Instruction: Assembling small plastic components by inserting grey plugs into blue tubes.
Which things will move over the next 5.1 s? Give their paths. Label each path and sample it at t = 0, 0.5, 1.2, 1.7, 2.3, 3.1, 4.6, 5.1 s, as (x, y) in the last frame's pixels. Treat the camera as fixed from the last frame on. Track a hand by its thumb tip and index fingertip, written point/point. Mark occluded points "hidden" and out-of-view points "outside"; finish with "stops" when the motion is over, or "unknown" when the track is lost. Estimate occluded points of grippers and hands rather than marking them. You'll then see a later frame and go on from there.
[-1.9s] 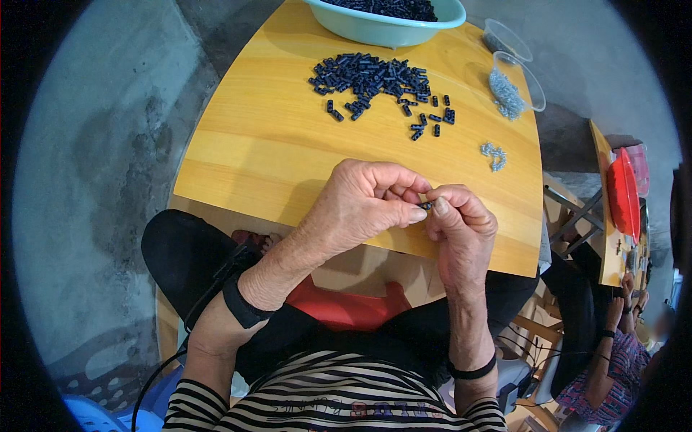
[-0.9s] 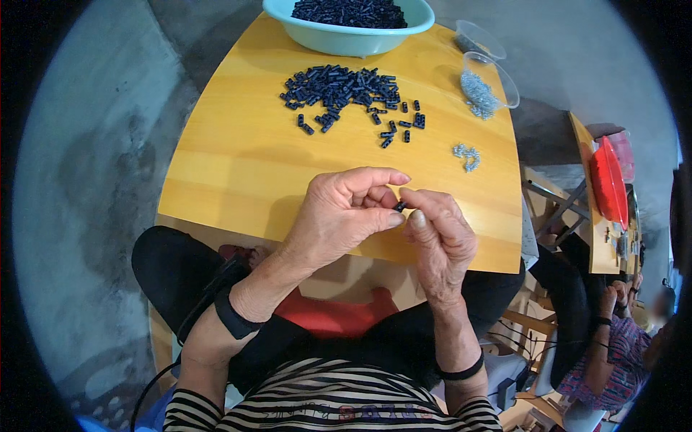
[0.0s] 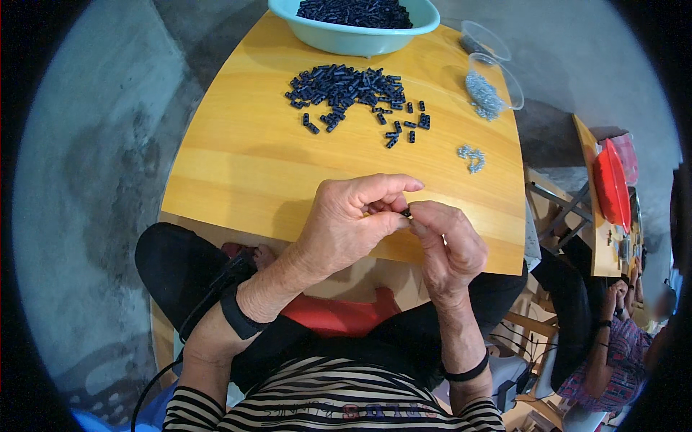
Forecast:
dark blue plastic tube: (407, 213) (417, 216) (423, 219) (424, 219) (419, 217) (422, 219) (413, 215) (410, 196)
left hand: (406, 223)/(413, 185) (414, 224)/(425, 185) (415, 223)/(418, 215) (416, 224)/(419, 218) (416, 220)/(418, 218) (414, 222)/(419, 215) (407, 219)/(412, 214) (404, 202)/(407, 197)
right hand: (418, 220)/(420, 213) (420, 219)/(425, 210) (430, 220)/(429, 213) (429, 216)/(435, 217) (426, 221)/(429, 212) (431, 220)/(426, 205) (420, 215)/(415, 205) (486, 187)/(487, 180)

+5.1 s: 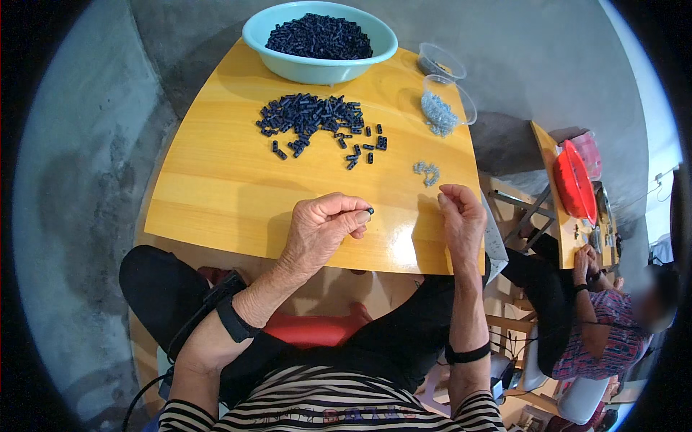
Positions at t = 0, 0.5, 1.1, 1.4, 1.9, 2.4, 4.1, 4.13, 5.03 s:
right hand: (443, 197)/(443, 191) (431, 190)/(433, 185) (426, 190)/(429, 189) (428, 187)/(429, 187) (432, 180)/(433, 174) (418, 175)/(420, 173) (380, 165)/(381, 153) (380, 165)/(382, 153) (355, 136)/(354, 134)

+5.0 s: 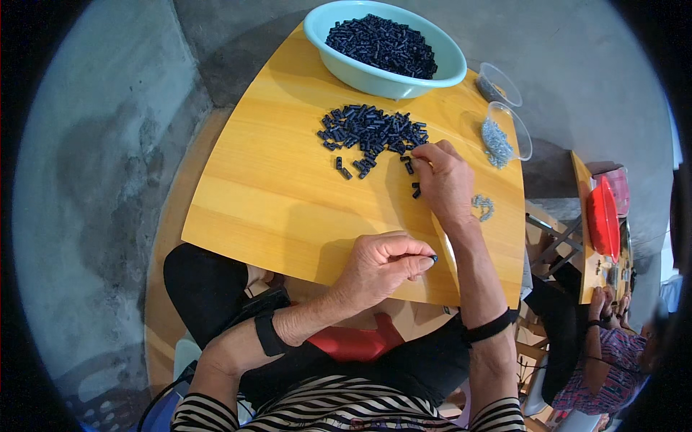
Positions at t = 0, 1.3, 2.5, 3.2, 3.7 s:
right hand: (420, 160)/(419, 157) (450, 248)/(446, 238) (442, 248)/(445, 241) stops

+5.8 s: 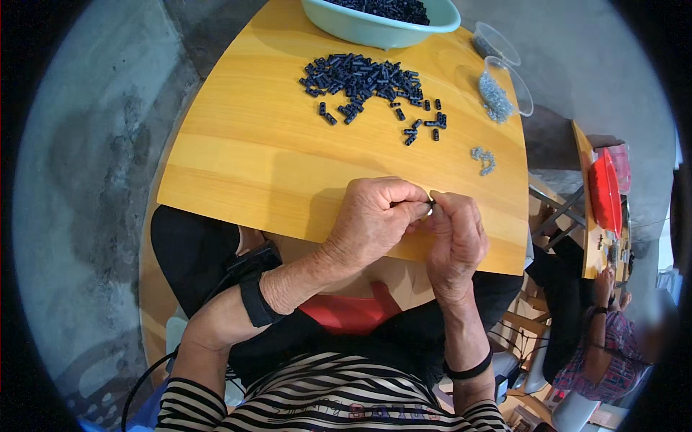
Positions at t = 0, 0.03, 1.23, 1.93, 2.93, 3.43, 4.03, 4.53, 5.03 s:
dark blue plastic tube: (427, 203) (427, 203) (427, 220) (418, 198) (425, 205) hidden hidden hidden hidden
left hand: (424, 205)/(426, 206) (425, 205)/(426, 205) (428, 205)/(424, 219) (418, 203)/(419, 194) (418, 211)/(419, 203) (420, 209)/(419, 204) (422, 209)/(419, 180) (416, 209)/(411, 188) (409, 202)/(404, 179)
right hand: (437, 208)/(439, 198) (436, 208)/(439, 198) (415, 227)/(434, 203) (422, 215)/(430, 188) (465, 131)/(447, 110) (411, 128)/(402, 114) (402, 149)/(382, 127) (386, 165)/(368, 138) (383, 159)/(370, 134)

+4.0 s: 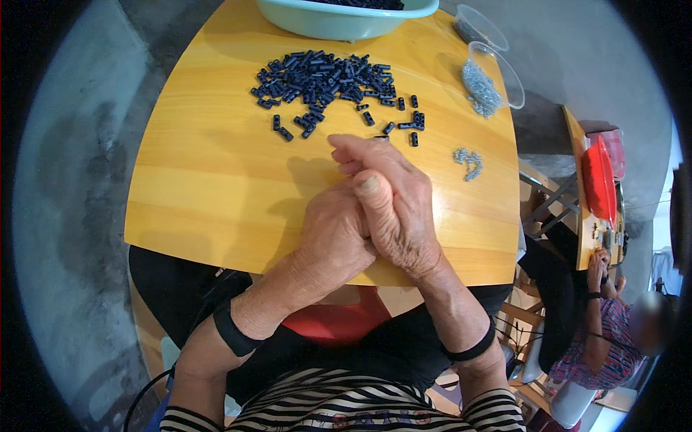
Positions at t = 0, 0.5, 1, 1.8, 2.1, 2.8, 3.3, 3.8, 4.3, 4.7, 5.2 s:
left hand: (398, 227)/(393, 194) (391, 226)/(385, 203) (383, 219)/(377, 193) (410, 263)/(407, 254) (396, 232)/(395, 220) (389, 222)/(390, 212) (390, 219)/(389, 211) (388, 216)/(388, 209) (379, 214)/(380, 204) (352, 214)/(353, 202) (355, 172)/(350, 156)
right hand: (361, 178)/(345, 140) (342, 202)/(329, 154) (340, 191)/(330, 150) (467, 260)/(480, 240) (545, 245)/(552, 228) (459, 158)/(461, 155) (453, 161)/(455, 161) (433, 210)/(435, 206) (452, 194)/(454, 193) (422, 213)/(431, 209) (425, 210)/(434, 208)

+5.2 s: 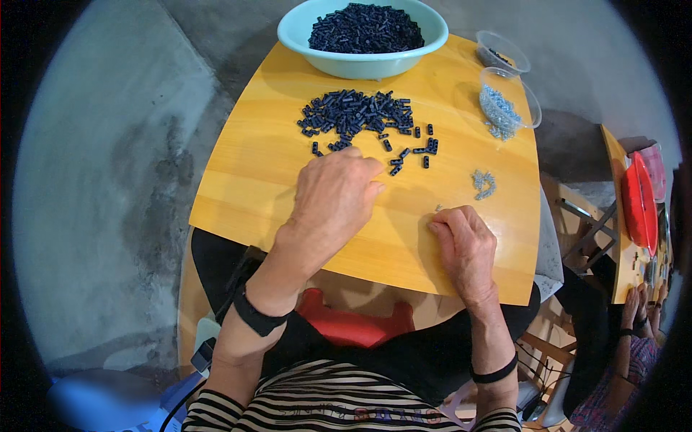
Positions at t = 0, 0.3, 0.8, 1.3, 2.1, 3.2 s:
dark blue plastic tube: (320, 156) (320, 156) (320, 156) (336, 150) hidden hidden
left hand: (372, 187)/(369, 174) (381, 187)/(377, 172) (307, 162)/(304, 153) (336, 154)/(337, 145) (356, 162)/(357, 139) (349, 121)/(351, 116)

